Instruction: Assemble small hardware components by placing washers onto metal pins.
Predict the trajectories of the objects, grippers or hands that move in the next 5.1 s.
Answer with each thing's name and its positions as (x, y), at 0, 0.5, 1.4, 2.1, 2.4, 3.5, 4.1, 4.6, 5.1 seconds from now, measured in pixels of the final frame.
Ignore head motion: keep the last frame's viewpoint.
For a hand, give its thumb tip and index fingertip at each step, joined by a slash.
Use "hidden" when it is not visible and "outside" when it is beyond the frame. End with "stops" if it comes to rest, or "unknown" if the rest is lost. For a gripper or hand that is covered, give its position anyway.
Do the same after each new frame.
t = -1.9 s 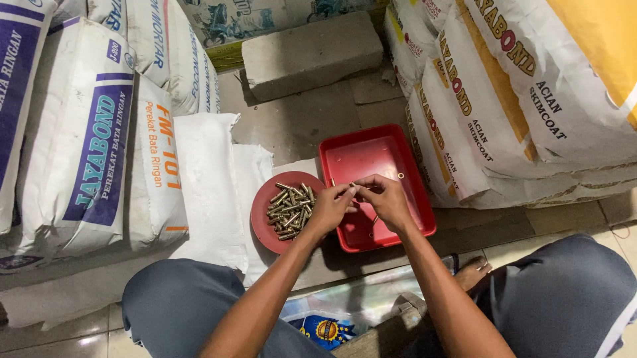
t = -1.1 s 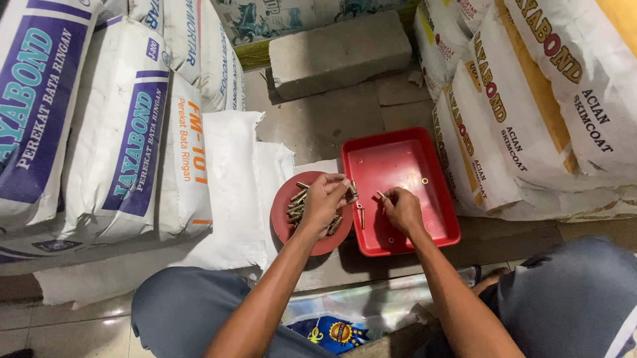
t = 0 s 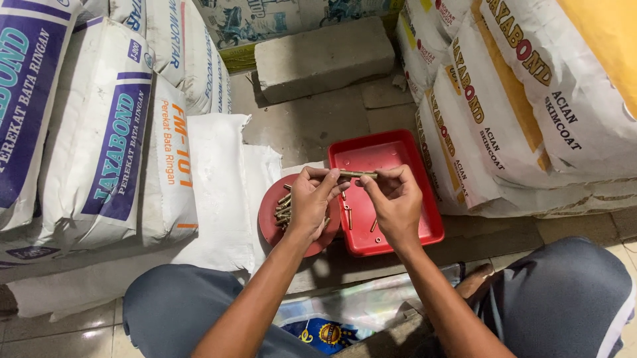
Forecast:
brass anchor bolt with sleeve: (374, 225) (374, 225) hidden (360, 209) (357, 211) (361, 195) (353, 190) (344, 192) (344, 191)
short brass sleeve: (362, 175) (352, 189) stops
brass metal pin: (345, 174) (345, 180) (345, 190) stops
left hand: (337, 170)/(329, 172) (349, 189)/(350, 183) (352, 209)/(355, 201) (367, 214)/(378, 212) (361, 220)/(364, 215) (354, 216)/(356, 208) (345, 211)/(350, 203) (330, 192)/(335, 190) (328, 193)/(328, 189)
right hand: (367, 180)/(382, 173) (389, 198)/(384, 207) (405, 233)/(410, 234) (367, 208)/(365, 209) (363, 214)/(360, 208) (372, 195)/(375, 180) (365, 194)/(366, 181) (359, 204)/(363, 193) (359, 207)/(365, 199)

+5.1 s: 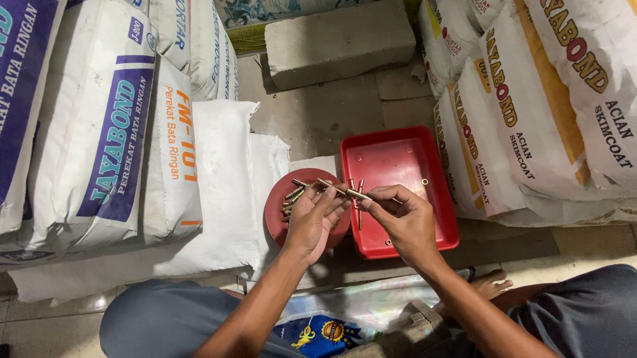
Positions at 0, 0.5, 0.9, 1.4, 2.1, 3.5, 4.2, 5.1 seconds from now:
small brass washer: (425, 182) (425, 182) (425, 182) (425, 182) hidden (396, 189) (360, 198) (357, 194)
left hand: (333, 188)/(333, 182) (347, 196)/(344, 190) (350, 210)/(353, 182) (350, 203)/(353, 195) (352, 213)/(350, 208) (347, 214)/(346, 208) (354, 209)/(355, 201) (351, 209)/(351, 202)
right hand: (366, 204)/(373, 196) (365, 205)/(372, 196) (368, 196)/(373, 185) (364, 195)/(363, 187) (382, 177)/(377, 174) (396, 190)/(394, 184) (366, 196)/(363, 186) (388, 246)/(387, 237)

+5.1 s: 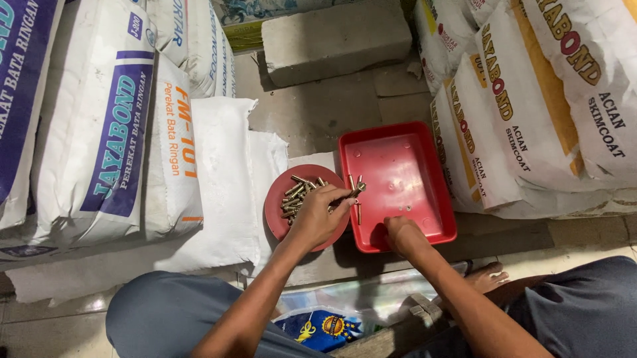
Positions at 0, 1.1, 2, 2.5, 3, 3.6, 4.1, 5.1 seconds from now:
small brass washer: (360, 186) (372, 194) (373, 195) hidden hidden hidden hidden (373, 190)
right hand: (388, 240)/(387, 231) (378, 197)/(373, 190) (380, 199)/(373, 193) (378, 200)/(373, 198) (376, 196)/(374, 190) (374, 193)/(373, 183) (376, 193)/(372, 185) (378, 191)/(374, 178)

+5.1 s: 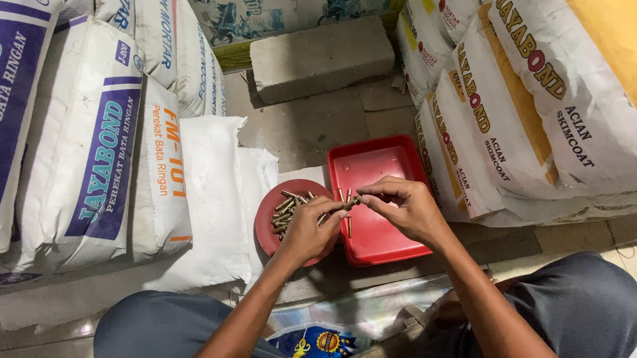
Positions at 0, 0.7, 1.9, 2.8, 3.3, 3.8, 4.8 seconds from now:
brass anchor bolt with sleeve: (349, 204) (349, 205) (350, 209) (350, 211) (340, 204) (309, 220) hidden
left hand: (345, 213)/(348, 205) (345, 215)/(348, 207) (341, 218)/(345, 211) (341, 218)/(345, 213) (333, 208)/(340, 206) (308, 226)/(306, 222) (335, 202)/(337, 201)
right hand: (362, 201)/(357, 189) (361, 202)/(358, 195) (369, 191)/(378, 214) (362, 210)/(362, 208) (347, 207)/(342, 201) (343, 206)/(347, 210) (339, 211)/(337, 202)

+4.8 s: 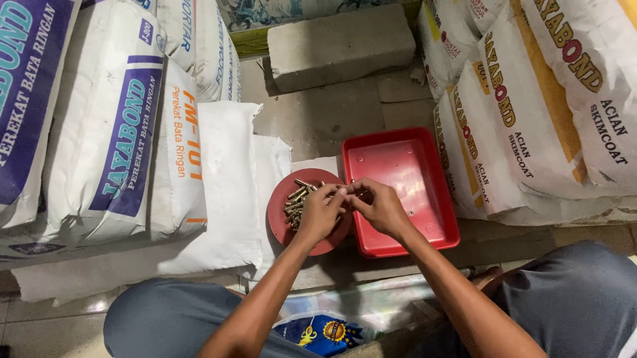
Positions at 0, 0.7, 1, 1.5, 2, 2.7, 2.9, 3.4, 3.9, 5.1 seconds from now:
threaded metal pin: hidden hidden hidden (349, 186) (361, 182) (358, 185) (357, 186) (359, 230) (350, 219) hidden
left hand: (346, 190)/(348, 189) (330, 201)/(326, 194) (327, 193)/(322, 191) (339, 189)/(339, 185) (349, 187)/(349, 181) (346, 186)/(347, 181) (344, 187)/(343, 184) (361, 233)/(357, 226) (352, 216)/(345, 215) (361, 219)/(362, 209)
right hand: (350, 199)/(347, 190) (354, 214)/(358, 206) (369, 207)/(371, 205) (369, 186)/(370, 168) (377, 187)/(377, 172) (372, 183)/(373, 183) (405, 161)/(403, 160) (396, 225)/(386, 207) (366, 202)/(359, 195) (358, 203)/(368, 201)

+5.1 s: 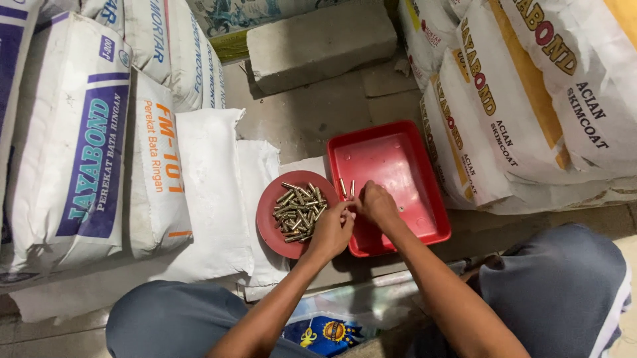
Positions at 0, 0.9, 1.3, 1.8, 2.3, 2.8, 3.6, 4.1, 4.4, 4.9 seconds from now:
short brass sleeve: (351, 189) (319, 188) (324, 192) (330, 197) (337, 203) (384, 215) stops
brass metal pin: (342, 187) (343, 188) (343, 188) (357, 188) (362, 188) (363, 180) (333, 186) (335, 202) (337, 193) (335, 193)
left hand: (356, 216)/(357, 206) (325, 184)/(333, 188) (295, 192)/(308, 194) (296, 191)/(309, 192) (342, 208)/(345, 201) (343, 190)/(335, 177) (338, 194)/(347, 194) (329, 198)/(331, 191) (323, 196)/(327, 191) (322, 196)/(326, 193)
right hand: (354, 199)/(364, 196) (334, 194)/(330, 196) (345, 198)/(351, 194) (358, 193)/(363, 204) (372, 201)/(375, 205) (375, 194)/(372, 200) (339, 197)/(335, 200) (344, 208)/(346, 212) (356, 198)/(350, 199) (378, 197)/(361, 181)

